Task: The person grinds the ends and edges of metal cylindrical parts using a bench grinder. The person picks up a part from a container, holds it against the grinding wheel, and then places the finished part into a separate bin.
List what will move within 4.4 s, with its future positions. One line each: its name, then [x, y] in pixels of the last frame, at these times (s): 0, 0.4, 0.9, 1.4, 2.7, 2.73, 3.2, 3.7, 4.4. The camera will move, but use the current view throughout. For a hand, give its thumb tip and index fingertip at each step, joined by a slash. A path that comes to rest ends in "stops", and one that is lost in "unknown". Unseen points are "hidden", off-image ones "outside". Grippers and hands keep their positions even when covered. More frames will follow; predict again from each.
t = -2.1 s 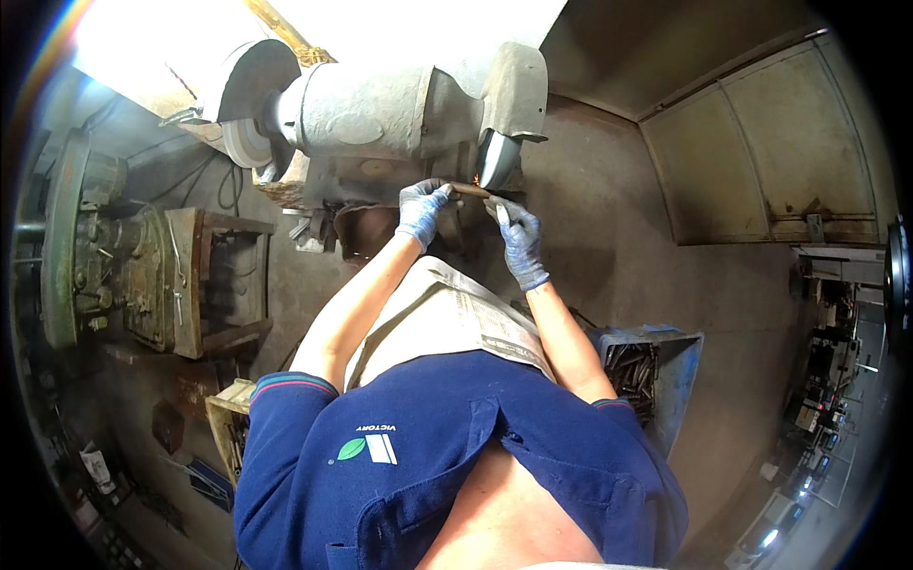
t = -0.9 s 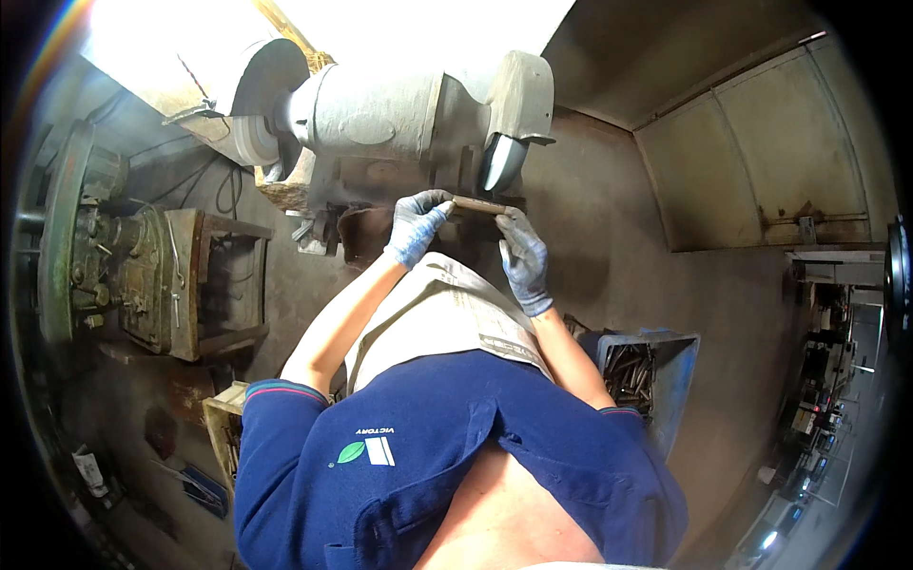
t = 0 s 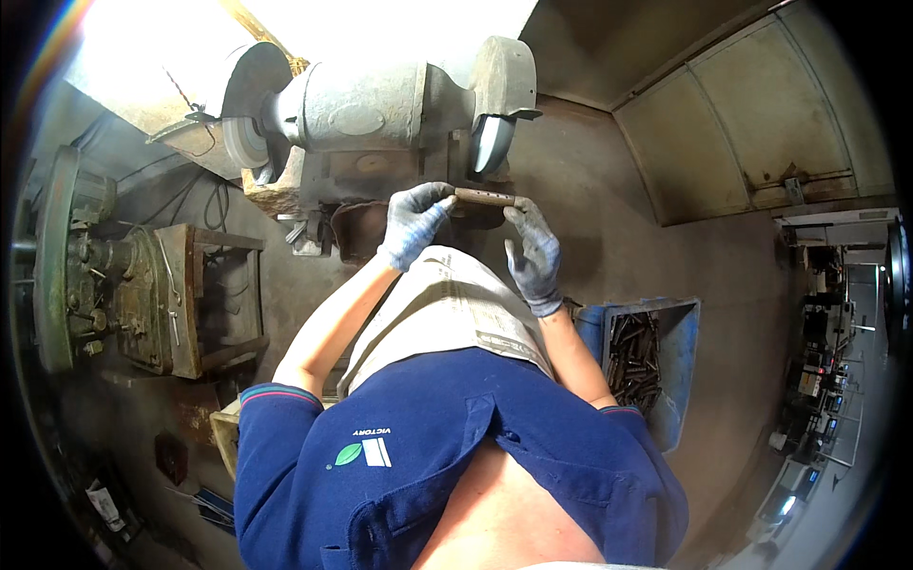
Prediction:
perforated metal cylinder: [485, 197] [489, 181] [472, 181] [467, 184] [643, 326] [652, 332] hidden hidden hidden
left hand: [451, 201]/[454, 193] [467, 179]/[471, 180] [453, 177]/[455, 180] [437, 186]/[440, 184] [429, 262]/[430, 256] [427, 265]/[429, 259] [407, 272]/[409, 267] [275, 330]/[270, 325] [256, 434]/[256, 431]
right hand: [504, 236]/[508, 213] [510, 197]/[507, 190] [494, 194]/[490, 190] [482, 213]/[486, 194] [615, 348]/[644, 341] [617, 348]/[644, 342] [492, 310]/[502, 298] [473, 291]/[466, 287] [432, 277]/[432, 278]

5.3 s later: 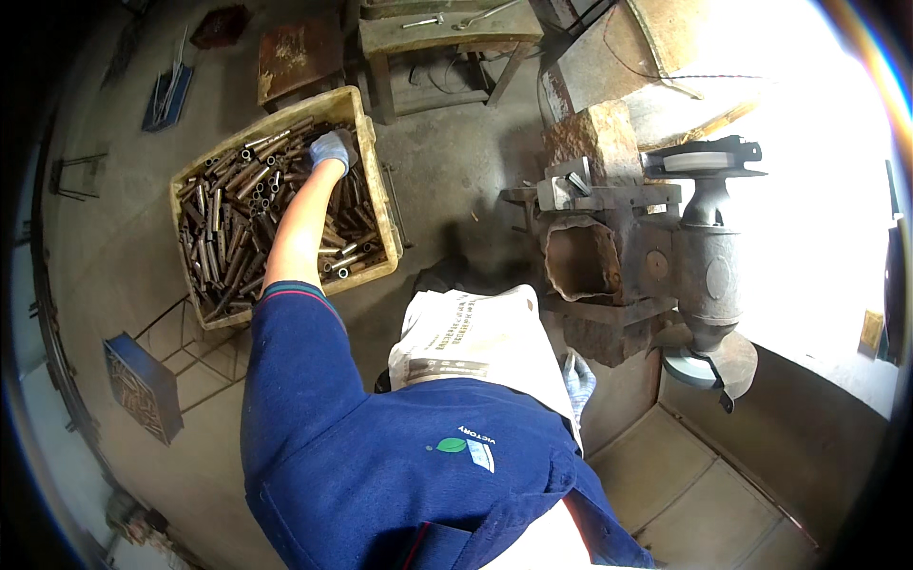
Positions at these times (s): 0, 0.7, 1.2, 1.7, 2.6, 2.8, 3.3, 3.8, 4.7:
perforated metal cylinder: hidden [565, 223] [627, 358] [615, 371] [652, 370] [653, 366] [652, 364] [652, 367] [650, 356]
left hand: [346, 146]/[344, 145] [553, 212]/[551, 205] [653, 354]/[649, 351] [632, 373]/[629, 369] [649, 347]/[649, 343] [649, 343]/[647, 343] [652, 346]/[651, 346] [653, 353]/[651, 353] [651, 339]/[650, 341]
right hand: [567, 356]/[565, 352] [628, 336]/[634, 320] [612, 379]/[624, 368] [618, 397]/[626, 391] [640, 393]/[650, 388] [638, 388]/[650, 386] [635, 384]/[645, 380] [641, 389]/[649, 385] [643, 375]/[645, 372]

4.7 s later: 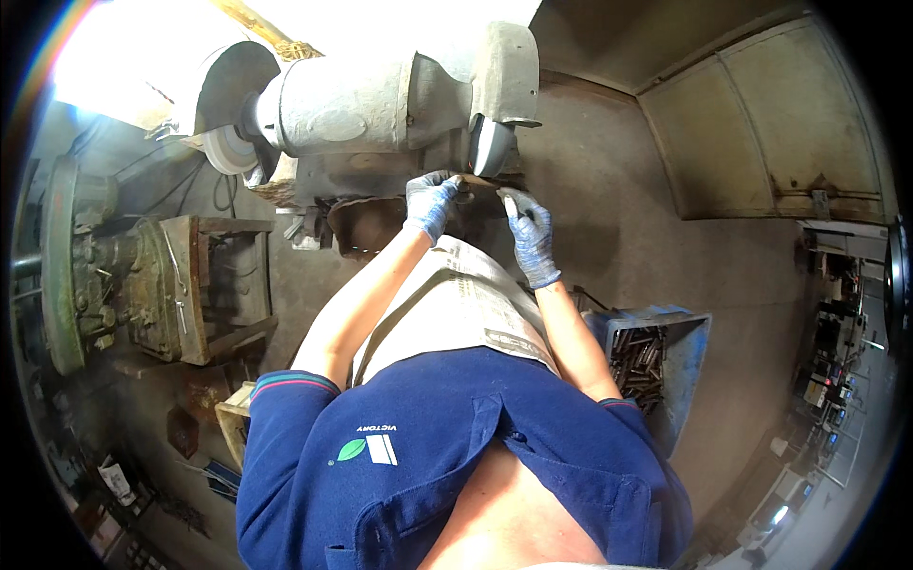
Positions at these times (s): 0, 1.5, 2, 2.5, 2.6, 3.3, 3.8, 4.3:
perforated metal cylinder: [482, 182] [473, 210] [472, 214] [485, 196] [487, 191] [476, 178] [485, 183] [468, 179]
left hand: [461, 177]/[464, 178] [434, 210]/[442, 202] [440, 196]/[441, 203] [453, 198]/[455, 193] [460, 193]/[463, 191] [456, 177]/[458, 175] [468, 176]/[472, 179] [449, 171]/[452, 174]
right hand: [503, 199]/[501, 194] [491, 266]/[499, 228] [487, 270]/[494, 232] [507, 228]/[507, 211] [507, 220]/[507, 205] [507, 198]/[501, 187] [516, 200]/[509, 194] [497, 194]/[489, 193]

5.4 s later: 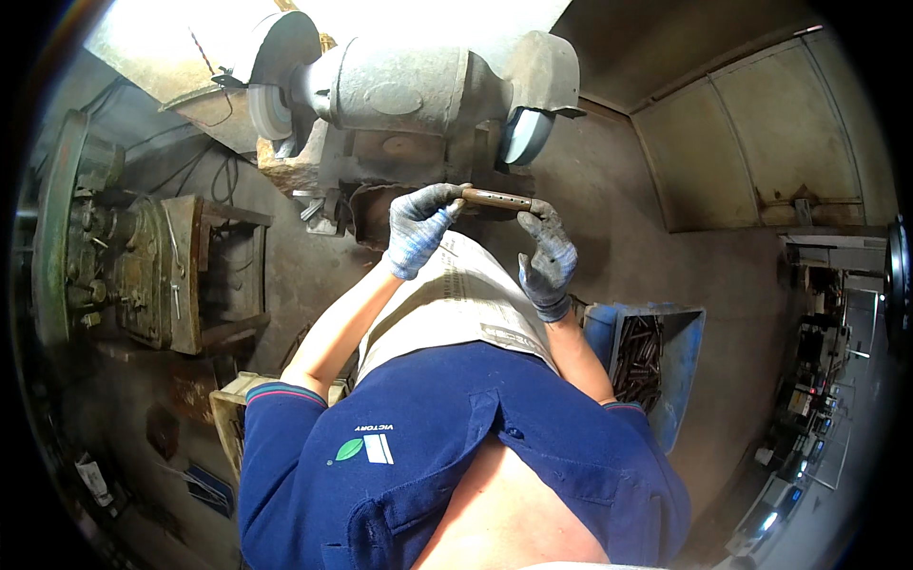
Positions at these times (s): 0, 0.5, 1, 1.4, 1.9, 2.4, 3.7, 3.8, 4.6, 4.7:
perforated metal cylinder: [498, 199] [587, 284] hidden hidden hidden hidden hidden hidden hidden hidden
perforated metal cylinder: hidden hidden hidden hidden hidden hidden [492, 235] [494, 232] [508, 195] [511, 190]
left hand: [458, 205]/[463, 193] [483, 247]/[486, 239] [392, 254]/[395, 253] [244, 399]/[245, 396] [265, 399]/[257, 394] [274, 389]/[272, 388] [443, 227]/[447, 230] [449, 230]/[453, 229] [481, 193]/[483, 190] [485, 187]/[488, 185]
right hand: [515, 252]/[521, 216] [576, 323]/[598, 304] [573, 302]/[573, 294] [481, 278]/[478, 275] [468, 262]/[468, 259] [489, 273]/[490, 267] [529, 252]/[517, 241] [533, 249]/[519, 238] [526, 225]/[526, 211] [525, 221]/[528, 206]

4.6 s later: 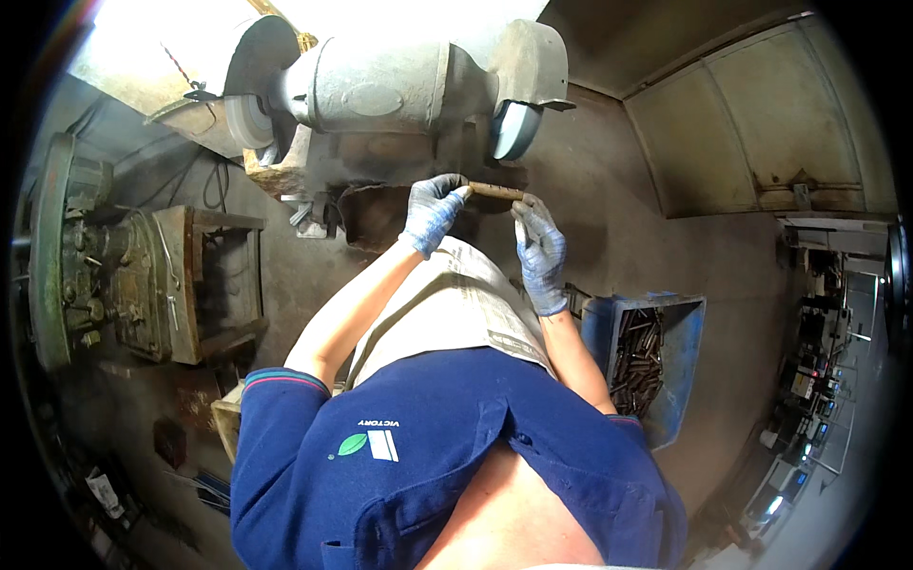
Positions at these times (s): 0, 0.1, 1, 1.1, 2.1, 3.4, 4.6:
perforated metal cylinder: [496, 191] [499, 186] [494, 168] [487, 165] [477, 164] [498, 180] [478, 162]
left hand: [468, 190]/[470, 187] [472, 184]/[475, 182] [476, 164]/[478, 164] [467, 164]/[469, 163] [458, 160]/[462, 161] [460, 184]/[463, 179] [454, 159]/[457, 159]
right hand: [516, 221]/[515, 207] [515, 217]/[517, 201] [518, 185]/[515, 180] [511, 184]/[508, 179] [505, 181]/[497, 176] [523, 219]/[523, 193] [509, 175]/[498, 171]

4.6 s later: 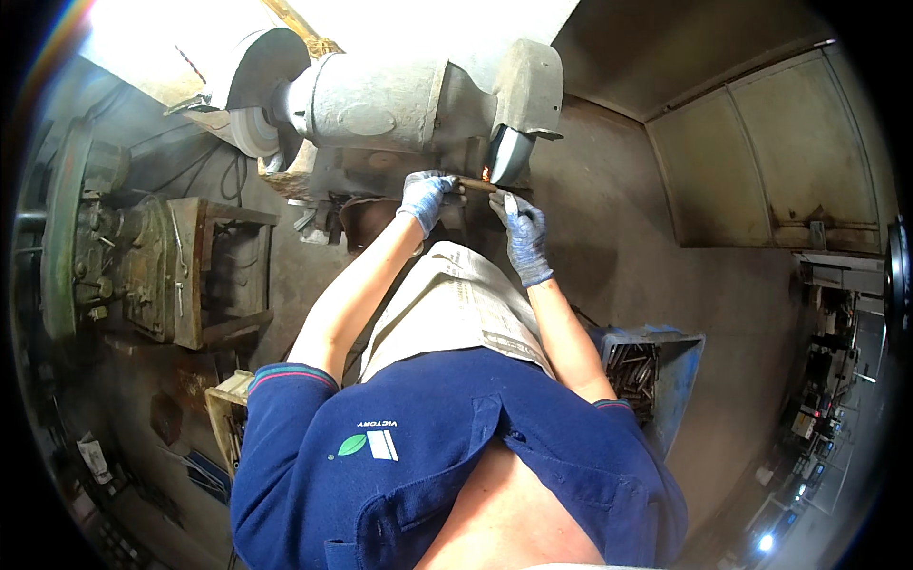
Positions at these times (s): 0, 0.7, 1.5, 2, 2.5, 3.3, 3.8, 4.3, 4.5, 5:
perforated metal cylinder: [478, 184] [483, 214] [496, 204] [499, 192] [497, 191] [473, 182] [494, 220] [543, 279] [618, 337] hidden
left hand: [455, 178]/[458, 179] [447, 197]/[450, 204] [470, 200]/[472, 198] [481, 185]/[484, 186] [480, 184]/[483, 186] [452, 177]/[455, 178] [462, 220]/[463, 209] [455, 244]/[457, 238] [419, 245]/[422, 240] [330, 283]/[329, 278]
right hand: [508, 199]/[498, 193] [502, 261]/[507, 230] [517, 233]/[518, 217] [521, 211]/[518, 207] [521, 209]/[518, 203] [495, 204]/[490, 195] [491, 277]/[513, 242] [524, 317]/[550, 301] [593, 346]/[612, 344] [475, 289]/[476, 287]

